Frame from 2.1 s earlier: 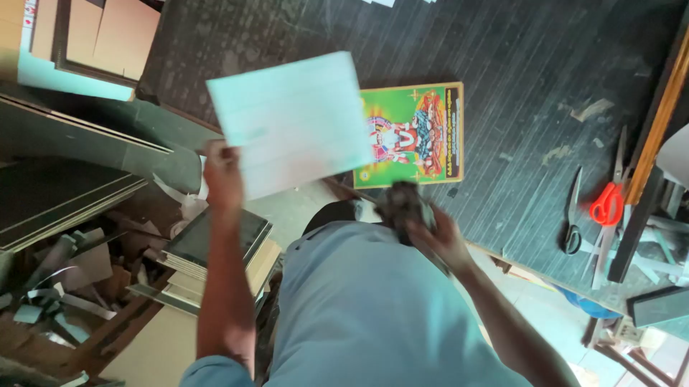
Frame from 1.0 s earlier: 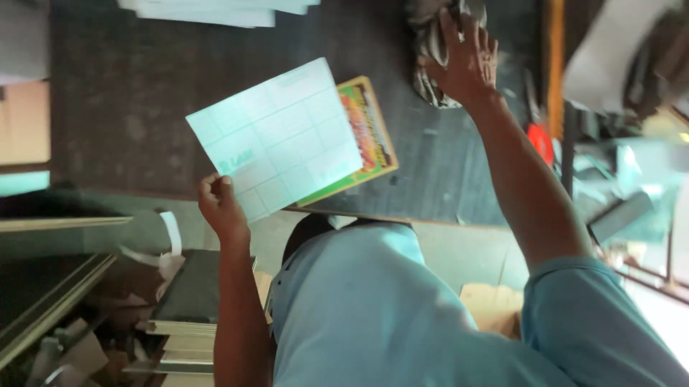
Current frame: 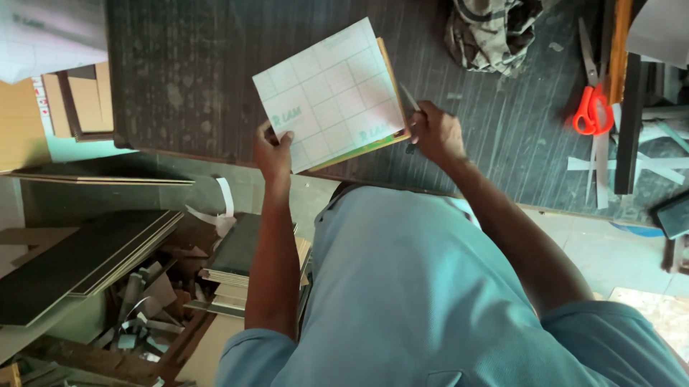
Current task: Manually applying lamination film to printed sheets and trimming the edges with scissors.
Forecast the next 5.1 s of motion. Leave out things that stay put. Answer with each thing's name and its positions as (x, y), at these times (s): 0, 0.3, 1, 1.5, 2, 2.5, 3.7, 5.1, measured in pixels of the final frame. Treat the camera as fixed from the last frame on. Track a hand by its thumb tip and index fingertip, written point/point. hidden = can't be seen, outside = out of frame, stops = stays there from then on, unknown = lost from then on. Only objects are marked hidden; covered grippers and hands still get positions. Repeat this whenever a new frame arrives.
white grid-backed lamination sheet: (328, 97) (321, 98) (313, 96) (312, 97) (310, 97) (311, 97) (312, 96) (327, 101)
black-handled scissor blade: (413, 105) (434, 134) (455, 129) (448, 127) (448, 127) (445, 127) (458, 141) (457, 118)
left hand: (290, 133)/(271, 123) (283, 132)/(263, 118) (380, 129)/(346, 79) (383, 131)/(346, 76) (384, 134)/(343, 74) (387, 135)/(344, 75) (387, 134)/(380, 125) (394, 142)/(393, 134)
right hand: (418, 114)/(413, 112) (414, 124)/(410, 111) (417, 135)/(407, 132) (414, 137)/(403, 132) (419, 137)/(403, 132) (413, 139)/(400, 131) (414, 139)/(401, 130) (409, 109)/(397, 98)

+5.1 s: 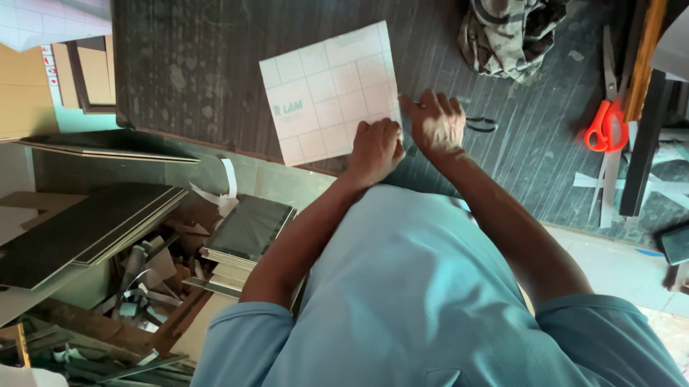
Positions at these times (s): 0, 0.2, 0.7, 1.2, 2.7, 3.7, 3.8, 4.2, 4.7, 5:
white grid-backed lamination sheet: (331, 95) (330, 95) (331, 100) (327, 109) (322, 99) (324, 101) (327, 102) (317, 97) (322, 159) (336, 110)
black-handled scissor blade: (461, 121) (457, 100) (459, 82) hidden (481, 130) stops
left hand: (397, 140)/(397, 133) (396, 142)/(396, 139) (379, 115)/(373, 59) (381, 82)/(375, 68) (369, 45)/(365, 42) (363, 60)/(374, 28) (362, 55)/(373, 25) (383, 167)/(390, 128) (313, 147)/(302, 133) (369, 57)/(358, 56)
right hand: (414, 108)/(402, 96) (411, 86)/(397, 74) (403, 73)/(392, 63) (383, 62)/(391, 63) (393, 136)/(388, 104) (395, 148)/(396, 129) (400, 148)/(398, 133) (387, 141)/(392, 141) (381, 148)/(396, 126) (399, 152)/(406, 148)

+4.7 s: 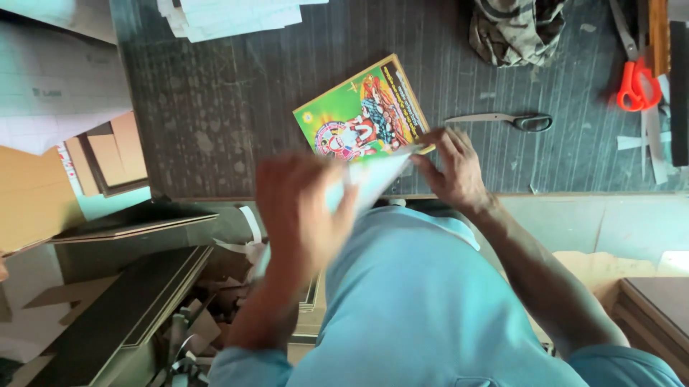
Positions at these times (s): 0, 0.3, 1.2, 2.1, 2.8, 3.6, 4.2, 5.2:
white grid-backed lamination sheet: (361, 188) (351, 135) (361, 114) (358, 114) (356, 114) (355, 116) (351, 120) (356, 129)
colourful printed board with dark back: (361, 120) (361, 120) (361, 120) (361, 120) (361, 120) (361, 120) (361, 120) (421, 90)
left hand: (356, 181)/(344, 171) (375, 79)/(363, 79) (385, 52)/(376, 50) (385, 55)/(373, 49) (385, 55)/(374, 47) (390, 102)/(400, 71) (368, 91)/(355, 57) (315, 157)/(307, 163)
right hand: (410, 163)/(421, 139) (421, 160)/(426, 155) (429, 142)/(442, 130) (427, 143)/(444, 126) (445, 161)/(432, 130) (439, 162)/(429, 133) (439, 165)/(423, 141) (539, 42)/(530, 13)

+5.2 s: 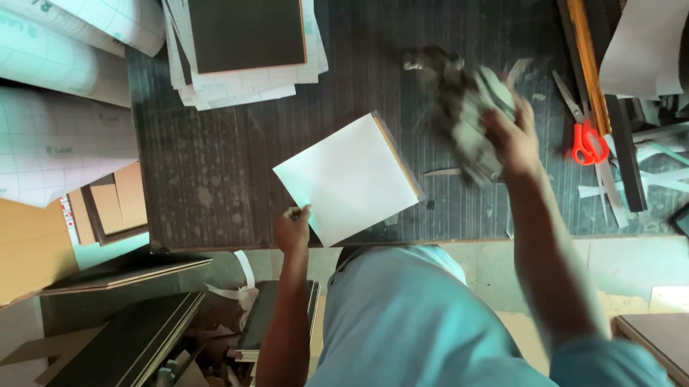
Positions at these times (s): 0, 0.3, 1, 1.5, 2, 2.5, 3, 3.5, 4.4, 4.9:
white grid-backed lamination sheet: (347, 180) (340, 183) (340, 190) (328, 200) (314, 209) (272, 196) (243, 80) hidden hidden hidden
colourful printed board with dark back: (396, 157) (393, 162) (390, 166) (381, 177) (364, 181) (322, 161) outside outside stops
camouflage cloth rag: (468, 113) (434, 154) (370, 233) (340, 269) (289, 293) (426, 204) (489, 171) (506, 170) (471, 203) (471, 203)
left hand: (310, 207)/(302, 212) (304, 207)/(293, 210) (298, 213)/(294, 221) (287, 219)/(282, 224) (272, 228)/(275, 240) (239, 224)/(246, 232) (196, 66)/(194, 43) (258, 147)/(252, 117) (468, 97)/(470, 72) outside
right hand: (490, 118)/(482, 94) (560, 278)/(557, 240) (518, 253)/(512, 232) (542, 226)/(536, 205) (542, 298)/(538, 263) (453, 201)/(449, 182) (478, 180)/(502, 165) (489, 175)/(520, 166) outside outside

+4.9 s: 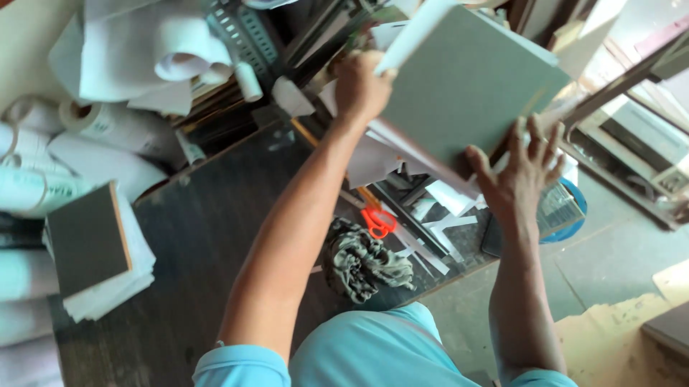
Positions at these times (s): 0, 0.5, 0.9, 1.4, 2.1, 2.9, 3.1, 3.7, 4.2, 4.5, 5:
camouflage cloth rag: (362, 261) (362, 261) (362, 261) (348, 238) (399, 209) (420, 224) stops
black-handled scissor blade: (317, 269) (317, 269) (317, 269) (317, 269) (317, 269) (331, 213) (325, 217) (287, 259) (306, 280) (316, 274) (304, 267)
white grid-backed lamination sheet: (407, 43) (409, 44) (398, 46) (308, 171) (233, 275) (266, 276) (268, 279) (274, 268) (268, 268) (263, 272) (252, 273)
dark-backed board with tan edge: (465, 91) (465, 93) (455, 91) hidden hidden hidden hidden hidden hidden (284, 248) (284, 248)
left hand: (393, 70)/(387, 64) (384, 63)/(384, 66) (412, 52)/(398, 50) unknown
right hand: (470, 151)/(522, 121) (476, 152)/(525, 115) (478, 147)/(521, 113) (347, 230)/(346, 211) (395, 208)/(389, 192) (368, 218)/(358, 195) (358, 225)/(353, 208) (310, 253)/(306, 244) (325, 266)/(313, 258) (326, 270)/(313, 266) (315, 270)/(306, 270)

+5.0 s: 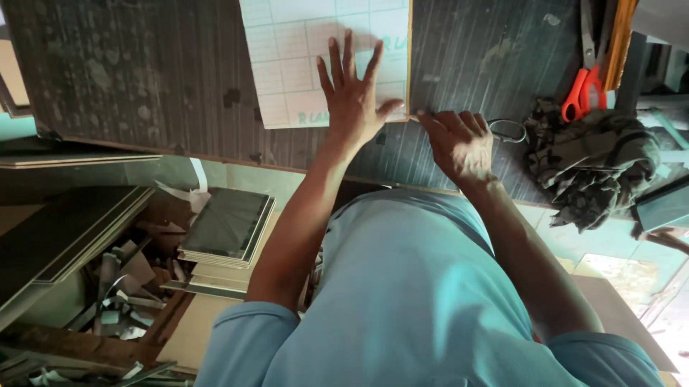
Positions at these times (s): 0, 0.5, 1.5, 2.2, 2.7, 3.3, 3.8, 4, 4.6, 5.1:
black-handled scissor blade: (474, 126) (478, 128) (471, 128) (468, 129) (472, 148) (488, 146) (489, 145) (493, 116) (498, 42) (510, 32)
white grid-backed lamination sheet: (326, 54) (325, 54) (323, 57) (327, 61) (330, 64) (332, 63) (338, 62) (341, 63) (329, 52) (338, 53)
left hand: (402, 105)/(380, 43) (402, 112)/(376, 39) (402, 118)/(373, 38) (405, 119)/(375, 40) (396, 118)/(390, 109) (405, 125)/(401, 121) (403, 131)/(403, 126) (404, 135)/(403, 133) (383, 102)/(394, 16) (423, 2)/(400, 4)
right hand: (429, 124)/(419, 114) (431, 127)/(421, 117) (437, 128)/(417, 118) (432, 128)/(417, 118) (430, 129)/(422, 122) (430, 133)/(423, 124) (422, 117)/(417, 107) (426, 82)/(423, 72) (423, 26)/(423, 20) (420, 44)/(423, 51)

